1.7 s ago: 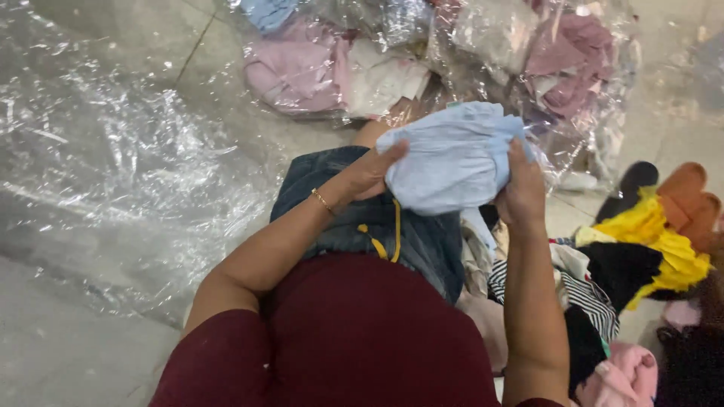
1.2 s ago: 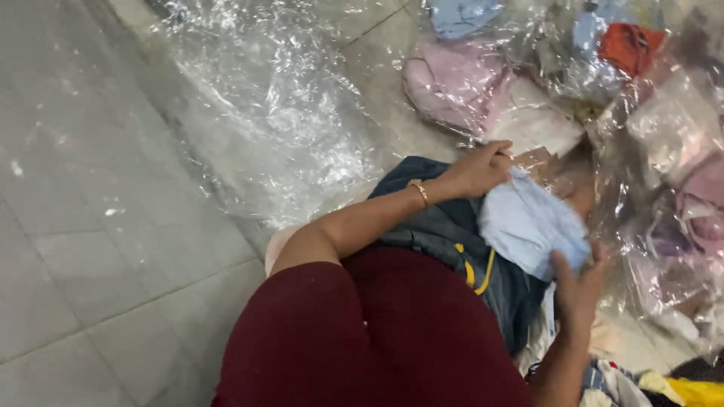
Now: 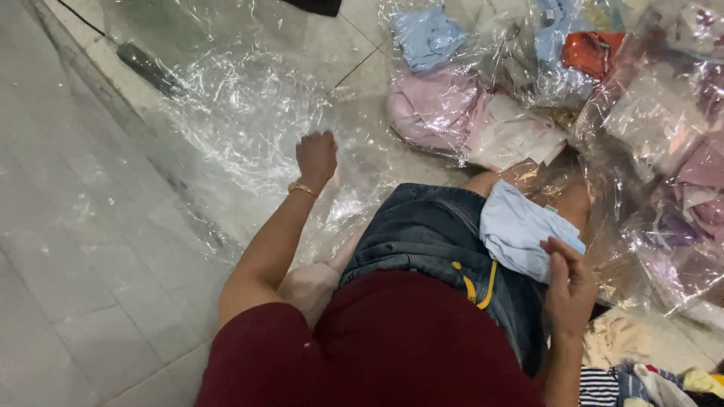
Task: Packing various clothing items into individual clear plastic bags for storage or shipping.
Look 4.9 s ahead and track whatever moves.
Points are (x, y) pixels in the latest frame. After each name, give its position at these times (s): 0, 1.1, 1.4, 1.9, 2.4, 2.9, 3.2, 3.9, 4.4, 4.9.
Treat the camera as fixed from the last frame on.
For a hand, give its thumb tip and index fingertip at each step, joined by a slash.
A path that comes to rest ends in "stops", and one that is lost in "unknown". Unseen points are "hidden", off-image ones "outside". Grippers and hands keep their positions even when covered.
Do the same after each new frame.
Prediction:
light blue folded garment: (525, 232) (525, 232) (525, 232) (525, 232) (525, 232) (525, 232) (525, 232) (525, 232) (538, 225) (663, 247)
clear plastic bag: (283, 158) (492, 207) (524, 191) (506, 209) (562, 175) (559, 140) (518, 120) (495, 166) (501, 177) (521, 192)
left hand: (329, 143)/(327, 149) (353, 168)/(345, 152) (336, 150)/(322, 127) (590, 243)/(580, 203) (573, 192)/(562, 190) (490, 193)/(489, 191) (466, 247)/(460, 237) (463, 131)/(476, 122) (514, 157)/(527, 141) (522, 176)/(531, 155)
right hand: (558, 256)/(552, 242) (635, 244)/(632, 237) (637, 250)/(632, 249) (587, 241)/(565, 220) (568, 218)/(575, 205) (618, 176)/(611, 176) (605, 142)/(599, 139) (587, 239)/(621, 218) (523, 249)/(514, 219) (674, 258)/(686, 255)

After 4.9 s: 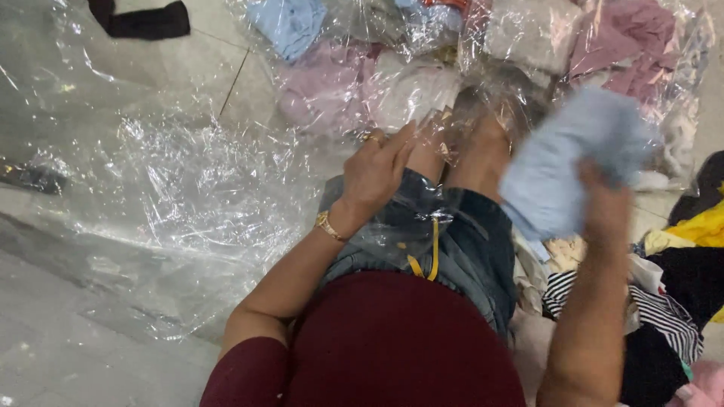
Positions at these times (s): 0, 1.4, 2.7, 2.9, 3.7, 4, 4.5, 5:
light blue folded garment: (568, 158) (420, 112) (445, 171) (446, 170) (456, 169) (455, 171) (444, 162) (450, 170)
clear plastic bag: (419, 164) (453, 164) (468, 182) (470, 179) (468, 177) (472, 184) (467, 177) (462, 174)
left hand: (412, 148)/(412, 123) (399, 220)/(419, 189) (389, 162)/(387, 190) (396, 160)/(386, 184) (475, 180)/(486, 139) (460, 187)/(478, 155) (464, 176)/(476, 145) (418, 149)/(383, 123)
right hand: (581, 165)/(591, 156) (539, 142)/(549, 118) (564, 207)/(597, 186) (517, 178)/(518, 153) (521, 138)/(582, 110) (540, 213)/(574, 189) (478, 169)/(480, 141) (498, 186)/(547, 172)

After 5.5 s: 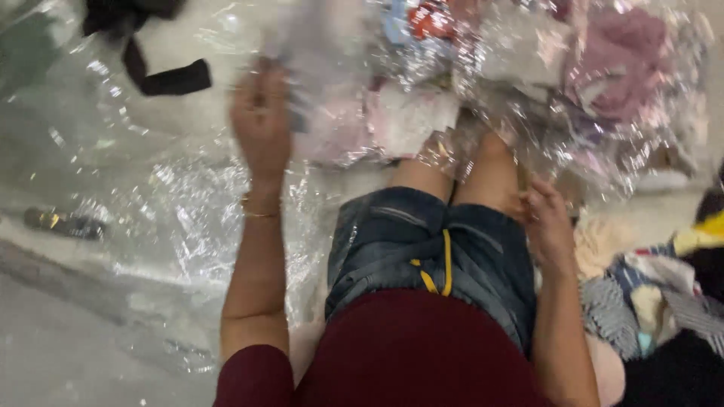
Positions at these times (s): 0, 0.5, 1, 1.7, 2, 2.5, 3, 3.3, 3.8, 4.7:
light blue folded garment: (320, 51) (300, 77) stops
clear plastic bag: (322, 62) (300, 83) stops
light blue folded shorts: (556, 240) (556, 240) (543, 231) (536, 194) (447, 195) (433, 192) stops
clear plastic bag: hidden hidden hidden hidden hidden hidden (275, 235) (291, 215) (373, 185) (378, 185)
left hand: (276, 74)/(276, 54) (394, 132)/(391, 110) (460, 201)/(465, 184) (493, 178)/(501, 171) (427, 177)/(403, 132) (323, 164)/(307, 143) (282, 185)/(278, 189) (276, 127)/(269, 131) (385, 114)/(353, 100) (378, 124)/(385, 107)
right hand: (531, 195)/(535, 183) (558, 222)/(570, 207) (537, 245)/(551, 244) (590, 177)/(614, 174) (484, 216)/(509, 180) (441, 224)/(441, 205) (441, 219)/(440, 203) (429, 203)/(435, 171) (449, 173)/(449, 170) (439, 226)/(436, 169)

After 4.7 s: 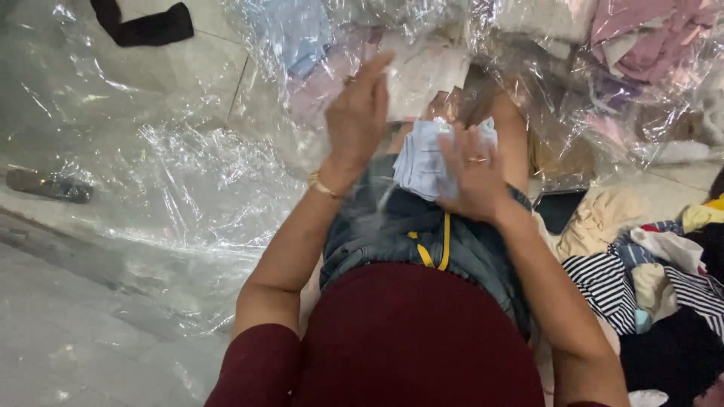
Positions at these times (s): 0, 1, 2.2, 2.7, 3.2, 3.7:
light blue folded shorts: (439, 158) (488, 180) (415, 129) (414, 120) (389, 139) (477, 72)
clear plastic bag: (379, 153) (437, 165) (455, 198) (466, 180) (454, 142) (472, 41)
left hand: (381, 82)/(390, 62) (475, 136)/(477, 128) (412, 258)/(422, 205) (431, 248)/(427, 197) (364, 212)/(388, 199) (260, 34)/(350, 31)
right hand: (442, 198)/(443, 136) (492, 178)/(483, 166) (606, 175)/(580, 190) (520, 85)/(518, 56) (503, 88)/(528, 34) outside

